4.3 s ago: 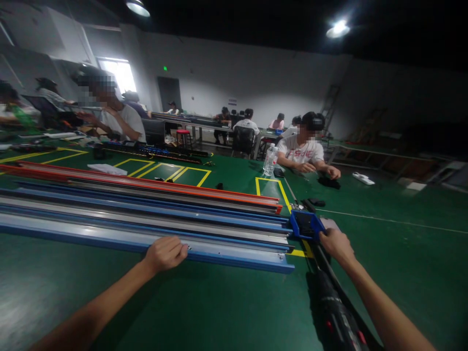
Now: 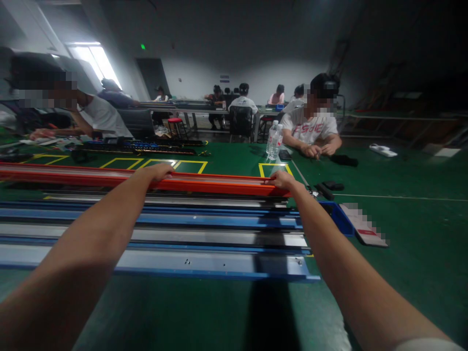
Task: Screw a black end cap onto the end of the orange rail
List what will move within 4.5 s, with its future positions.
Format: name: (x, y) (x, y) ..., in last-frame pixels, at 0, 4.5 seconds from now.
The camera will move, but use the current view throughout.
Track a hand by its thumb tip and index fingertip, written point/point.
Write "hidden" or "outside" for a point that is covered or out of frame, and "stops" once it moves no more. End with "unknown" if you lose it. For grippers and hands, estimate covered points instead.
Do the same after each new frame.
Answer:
orange rail: (143, 181) (111, 247)
left hand: (171, 177)/(173, 177) (98, 220)/(109, 224)
right hand: (267, 184)/(270, 183) (282, 234)/(290, 237)

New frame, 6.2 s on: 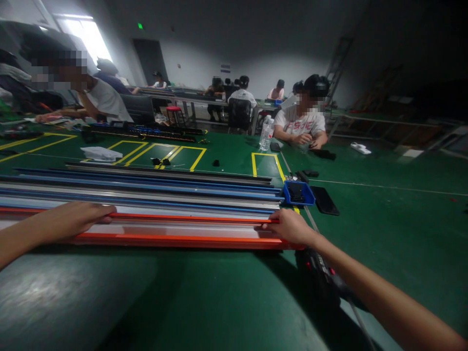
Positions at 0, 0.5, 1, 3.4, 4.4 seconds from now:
orange rail: (150, 232) (152, 239) (152, 248) (158, 260) (192, 260)
right hand: (259, 226)/(270, 232) (261, 235)/(271, 241) (264, 241)/(269, 246) (266, 255)/(265, 250) (259, 184)/(260, 179)

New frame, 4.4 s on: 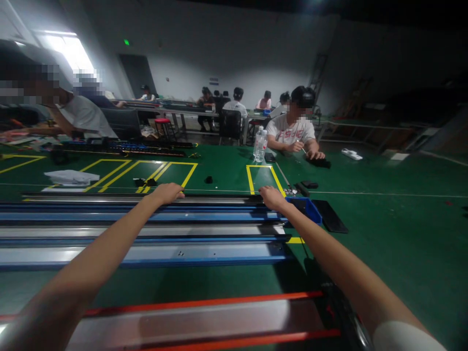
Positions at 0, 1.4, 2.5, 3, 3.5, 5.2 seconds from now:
black rail: (146, 200) (146, 196) (146, 191) stops
blue rail: (146, 214) (146, 214) (146, 214) (146, 214) (146, 214) (127, 216)
left hand: (184, 194)/(182, 194) (184, 192)/(183, 193) (189, 185)/(186, 187) (193, 184)/(187, 186) (190, 183)/(186, 184) (161, 209)/(160, 208)

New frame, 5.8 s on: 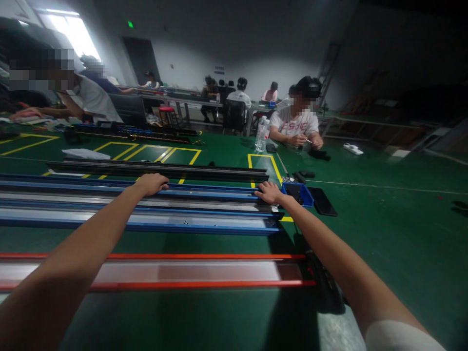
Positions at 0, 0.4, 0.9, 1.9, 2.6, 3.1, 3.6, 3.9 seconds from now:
blue rail: (139, 189) (143, 188) (144, 187) (146, 182) (147, 183) (151, 181) stops
left hand: (167, 186)/(167, 185) (167, 185)/(166, 184) (168, 182)/(167, 182) (171, 179)/(170, 180) (171, 176)/(172, 167) (170, 176)/(173, 169) (170, 176)/(172, 171) (168, 175)/(172, 173)
right hand: (257, 195)/(257, 189) (253, 191)/(253, 184) (252, 189)/(252, 179) (251, 187)/(250, 175) unknown

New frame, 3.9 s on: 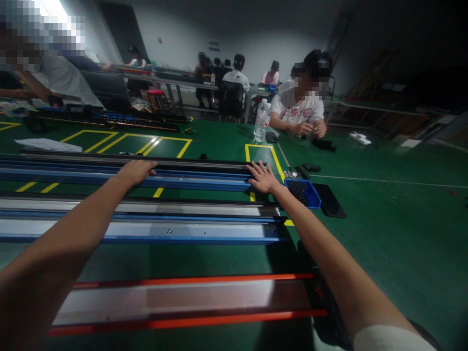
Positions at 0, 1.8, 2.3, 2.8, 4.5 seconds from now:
black rail with silver center: (132, 207) (132, 207) (132, 207) (132, 207) (121, 203)
left hand: (152, 171)/(157, 168) (155, 169)/(156, 162) (125, 181)/(135, 175) (123, 180)/(133, 174) (125, 193)/(134, 192)
right hand: (249, 180)/(247, 166) (251, 178)/(247, 166) (251, 178)/(247, 166) (251, 177)/(247, 166) (249, 197)/(251, 181)

